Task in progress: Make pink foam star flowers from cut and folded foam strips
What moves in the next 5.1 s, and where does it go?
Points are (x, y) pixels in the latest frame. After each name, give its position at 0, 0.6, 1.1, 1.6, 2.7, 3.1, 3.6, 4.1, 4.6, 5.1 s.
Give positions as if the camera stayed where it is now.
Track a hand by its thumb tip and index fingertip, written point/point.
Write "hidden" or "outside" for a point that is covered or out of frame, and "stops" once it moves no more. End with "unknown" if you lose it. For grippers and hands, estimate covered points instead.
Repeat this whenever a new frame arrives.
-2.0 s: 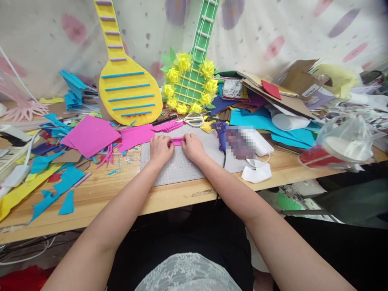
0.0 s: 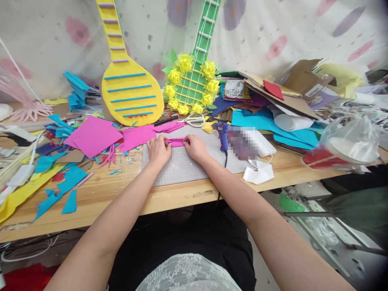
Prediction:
left hand: (170, 144)/(169, 140) (169, 145)/(171, 144) (170, 145)/(170, 145) (174, 144)/(174, 145) (168, 146)/(174, 145) (166, 142)/(170, 139) (171, 142)/(171, 138) (175, 143)/(175, 138) (171, 145)/(175, 145) (173, 147)/(174, 147)
right hand: (186, 142)/(183, 142) (186, 142)/(183, 143) (187, 142)/(184, 142) (183, 143)/(184, 141) (192, 143)/(186, 141) (190, 136)/(188, 133) (183, 140)/(184, 136) (187, 142)/(182, 137) (187, 146)/(182, 145) (182, 147)/(181, 145)

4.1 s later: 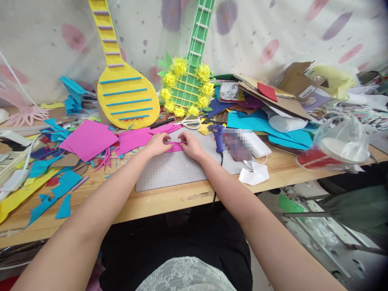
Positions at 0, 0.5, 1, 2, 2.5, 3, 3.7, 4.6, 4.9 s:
pleated pink foam strip: (174, 147) (175, 149) (174, 149) (178, 138) (176, 138) (176, 138) (177, 140) (179, 144) (179, 144)
left hand: (171, 146)/(171, 141) (167, 148)/(171, 148) (168, 150)/(170, 149) (182, 144)/(180, 145) (181, 146)/(180, 146) (182, 144)/(181, 144) (183, 145)/(181, 146) (182, 147)/(181, 148) (183, 148)/(181, 149)
right hand: (183, 144)/(178, 139) (183, 148)/(178, 148) (178, 150)/(177, 147) (177, 134)/(185, 131) (177, 135)/(185, 131) (176, 135)/(184, 131) (177, 137)/(183, 133) (174, 140)/(181, 132) (178, 136)/(184, 130)

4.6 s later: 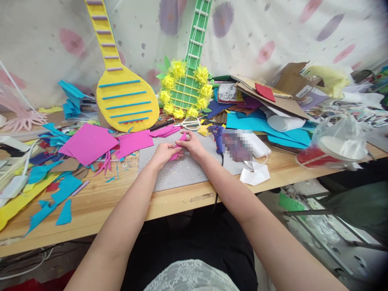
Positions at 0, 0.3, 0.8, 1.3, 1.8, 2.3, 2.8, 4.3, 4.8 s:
pleated pink foam strip: (179, 145) (179, 146) (180, 146) (179, 144) (183, 140) (186, 139) (180, 135) (169, 137) (169, 141)
left hand: (183, 148)/(181, 150) (184, 149)/(182, 151) (185, 150)/(182, 152) (184, 147)/(181, 148) (180, 145)/(181, 149) (177, 143)/(175, 146) (179, 143)/(176, 144) (162, 134)/(164, 133) (168, 138)/(168, 135)
right hand: (175, 142)/(181, 133) (179, 138)/(184, 132) (183, 132)/(187, 129) (177, 139)/(182, 135) (186, 133)/(192, 131) (188, 132)/(194, 130) (179, 137)/(184, 133) (176, 136)/(177, 131) (171, 142)/(172, 136)

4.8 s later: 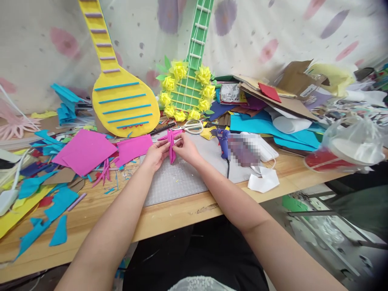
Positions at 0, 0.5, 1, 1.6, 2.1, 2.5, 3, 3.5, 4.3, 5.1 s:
left hand: (170, 144)/(170, 141) (173, 145)/(172, 141) (172, 144)/(170, 141) (173, 146)/(170, 142) (180, 151)/(181, 153) (180, 150)/(178, 154) (179, 150)/(181, 154) (177, 145)/(181, 149) (180, 147)/(179, 152) (176, 143)/(176, 146)
right hand: (173, 148)/(174, 141) (174, 146)/(177, 140) (173, 150)/(176, 142) (175, 140)/(177, 139) (176, 137)/(183, 141) (175, 141)/(179, 144) (177, 139)/(180, 142) (176, 139)/(180, 142) (179, 135)/(185, 142) (175, 139)/(183, 146)

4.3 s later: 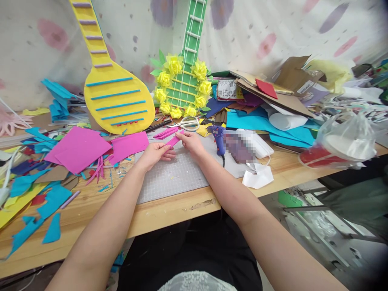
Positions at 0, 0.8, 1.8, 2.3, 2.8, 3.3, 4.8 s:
left hand: (175, 144)/(174, 149) (170, 140)/(171, 143) (167, 146)/(161, 136) (170, 142)/(166, 140) (169, 139)/(165, 141) (170, 142)/(166, 143) (166, 139)/(162, 140)
right hand: (173, 132)/(180, 140) (169, 136)/(178, 143) (169, 138)/(174, 143) (170, 140)/(172, 143) (171, 134)/(172, 138) (170, 140)/(172, 137) (168, 138)/(171, 136)

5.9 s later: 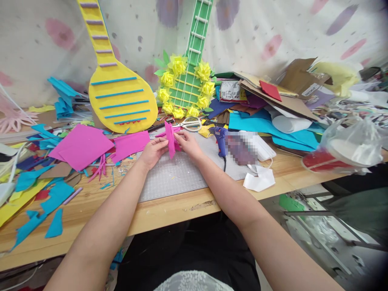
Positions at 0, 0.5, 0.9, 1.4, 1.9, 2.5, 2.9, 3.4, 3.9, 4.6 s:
pleated pink foam strip: (170, 141) (171, 139) (172, 141) (168, 139) (169, 139) (168, 139) (158, 135) (161, 138) (169, 143) (168, 149)
folded pink foam strip: (174, 131) (174, 131) (174, 131) (174, 131) (174, 131) (174, 131) (174, 131) (184, 131) (176, 145) (173, 146)
left hand: (170, 142)/(168, 142) (169, 141)/(167, 140) (171, 143)/(169, 143) (166, 140)/(165, 139) (169, 139)/(167, 139) (168, 138)/(164, 140) (159, 134)/(157, 136) (161, 137)/(161, 137) (171, 143)/(170, 142) (175, 143)/(175, 144)
right hand: (173, 134)/(174, 135) (178, 137)/(177, 136) (179, 139)/(180, 137) (174, 140)/(179, 135) (170, 147)/(175, 138) (173, 148)/(177, 138) (175, 129)/(173, 135) (182, 133)/(183, 133) (175, 147)/(178, 146) (174, 144)/(179, 140)

